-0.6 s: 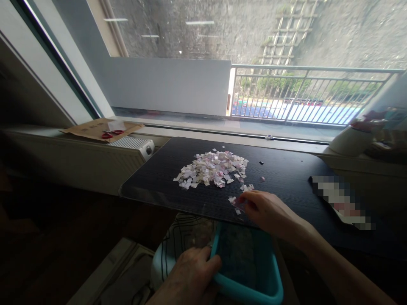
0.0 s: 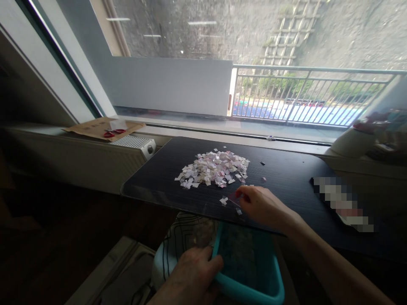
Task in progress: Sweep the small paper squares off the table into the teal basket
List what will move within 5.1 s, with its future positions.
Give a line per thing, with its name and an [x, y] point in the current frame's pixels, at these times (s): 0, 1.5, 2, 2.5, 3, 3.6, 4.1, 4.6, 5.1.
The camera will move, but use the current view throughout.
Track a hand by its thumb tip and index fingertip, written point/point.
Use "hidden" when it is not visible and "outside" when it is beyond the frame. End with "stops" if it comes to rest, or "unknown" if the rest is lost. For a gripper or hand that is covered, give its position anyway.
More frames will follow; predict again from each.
translucent pink protractor: [236, 200] [299, 206] [247, 199] [239, 202] [233, 205] [249, 197] [244, 212] [236, 197] [225, 210]
teal plastic basket: [248, 261] hidden [248, 255] [247, 257] [247, 258] [247, 260] [270, 269] [273, 269] [267, 270]
pale bin with striped liner: [182, 252] hidden [188, 242] [185, 245] [185, 246] [184, 247] [206, 251] [208, 252] [201, 252]
right hand: [243, 198]/[236, 198] [306, 207]/[298, 203] [247, 196]/[242, 195] [244, 200]/[238, 200] [241, 203]/[234, 201] [252, 196]/[247, 195] [252, 213]/[245, 210] [240, 201]/[235, 198] [233, 206]/[227, 207]

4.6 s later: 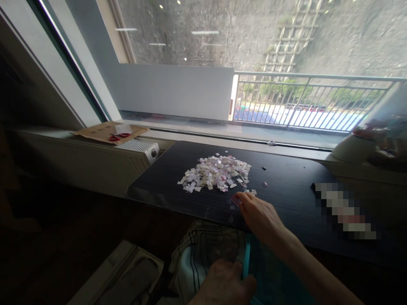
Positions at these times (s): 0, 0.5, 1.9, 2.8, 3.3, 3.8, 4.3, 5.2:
translucent pink protractor: [237, 202] [226, 214] [254, 203] [258, 196] [263, 208] [263, 208] [258, 224] [255, 207]
teal plastic basket: [275, 275] [268, 277] [242, 263] [248, 263] stops
pale bin with striped liner: [209, 257] [203, 256] [180, 252] [185, 250] stops
small bunch of paper squares: [249, 194] [249, 194] [248, 203] [251, 193] [253, 211] [254, 215] hidden hidden
left hand: [246, 293]/[244, 287] [241, 299]/[240, 284] [206, 287]/[213, 278] [210, 287]/[218, 279] [213, 288]/[219, 280] stops
right hand: [242, 205]/[236, 203] [234, 211]/[228, 211] [262, 205]/[253, 203] [266, 197]/[257, 195] [272, 209]/[263, 209] [270, 210]/[262, 210] [269, 224]/[257, 225] [262, 204]/[255, 207]

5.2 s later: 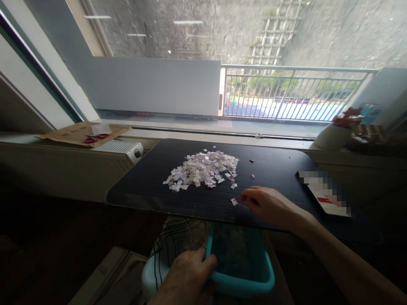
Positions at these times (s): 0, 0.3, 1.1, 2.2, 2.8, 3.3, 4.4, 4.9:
translucent pink protractor: [242, 201] [239, 214] [247, 182] [239, 204] [235, 209] [240, 203] [252, 222] [247, 204]
teal plastic basket: [239, 257] [237, 256] [238, 255] [247, 263] [245, 263] [245, 262] [240, 260] [239, 253]
pale bin with striped liner: [175, 252] [173, 253] [175, 252] [183, 256] [181, 256] [181, 256] [178, 250] [182, 252]
left hand: [205, 285]/[212, 275] [203, 282]/[208, 274] [207, 283]/[210, 275] [214, 290]/[218, 283] [214, 290]/[216, 285] [215, 289]/[217, 282] [210, 279]/[211, 275] [216, 271]/[214, 266]
right hand: [248, 198]/[242, 201] [246, 214]/[238, 218] [247, 185]/[246, 187] [240, 202]/[235, 205] [240, 208]/[233, 210] [243, 203]/[239, 206] [252, 216]/[245, 220] [247, 284]/[241, 292]

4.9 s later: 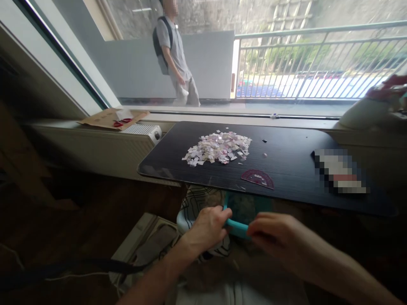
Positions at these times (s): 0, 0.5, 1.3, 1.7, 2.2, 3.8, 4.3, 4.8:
translucent pink protractor: [257, 178] [257, 178] [257, 178] [257, 178] [257, 178] [275, 149] [246, 164] [249, 165]
teal plastic basket: [248, 214] [249, 218] [248, 220] [247, 222] [246, 222] hidden hidden hidden
right hand: [254, 232]/[248, 238] [247, 265]/[241, 274] [200, 288]/[197, 298] [190, 286]/[188, 288] outside [281, 148]/[278, 151] [253, 164]/[248, 166] [257, 169]/[252, 171]

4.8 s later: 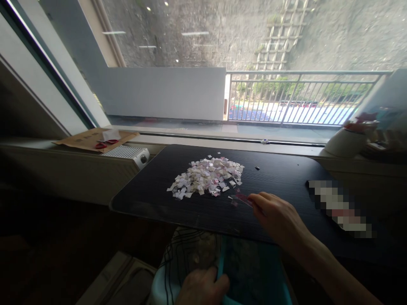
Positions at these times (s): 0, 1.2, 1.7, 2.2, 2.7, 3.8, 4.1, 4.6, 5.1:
translucent pink protractor: [245, 199] [234, 213] [225, 219] [220, 231] [237, 204] [246, 232] [246, 200] [237, 202] [224, 196]
teal plastic basket: hidden [253, 278] [240, 277] [254, 284] [231, 272] [232, 269] [239, 268] [259, 276] [253, 273]
pale bin with striped liner: hidden [185, 266] [171, 268] [186, 266] [162, 266] [164, 264] [171, 262] [190, 261] [185, 264]
right hand: [254, 206]/[248, 207] [245, 216]/[235, 216] [234, 228]/[227, 230] [235, 228]/[226, 229] [246, 207]/[238, 206] [254, 237]/[243, 240] [257, 208]/[247, 207] [243, 207]/[238, 210] [231, 198]/[226, 199]

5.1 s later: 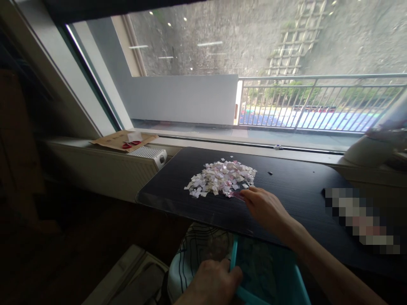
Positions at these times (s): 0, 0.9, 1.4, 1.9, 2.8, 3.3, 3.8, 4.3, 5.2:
translucent pink protractor: [238, 196] [251, 205] [242, 215] [239, 194] [267, 211] [264, 214] [266, 214] [258, 208] [272, 213]
teal plastic basket: [266, 273] [254, 272] [273, 277] [259, 271] [253, 271] [253, 271] [254, 271] [256, 273] [258, 272]
pale bin with striped liner: [200, 256] [189, 256] [205, 258] [192, 256] [188, 255] [189, 255] [189, 255] [190, 256] [192, 256]
small bunch of paper squares: hidden hidden hidden [234, 192] [248, 207] [250, 207] [251, 208] [250, 208] [255, 210]
left hand: [234, 301]/[235, 285] [218, 303]/[222, 288] [245, 303]/[243, 287] [225, 301]/[227, 282] [218, 297]/[222, 288] [217, 298]/[222, 287] [220, 297]/[223, 287] [222, 298]/[225, 287] [226, 297]/[228, 287]
right hand: [246, 198]/[239, 199] [257, 204]/[253, 210] [247, 219]/[244, 225] [244, 193]/[243, 198] [272, 209]/[268, 215] [272, 214]/[268, 219] [271, 215]/[268, 221] [267, 209]/[261, 212] [277, 213]/[271, 216]

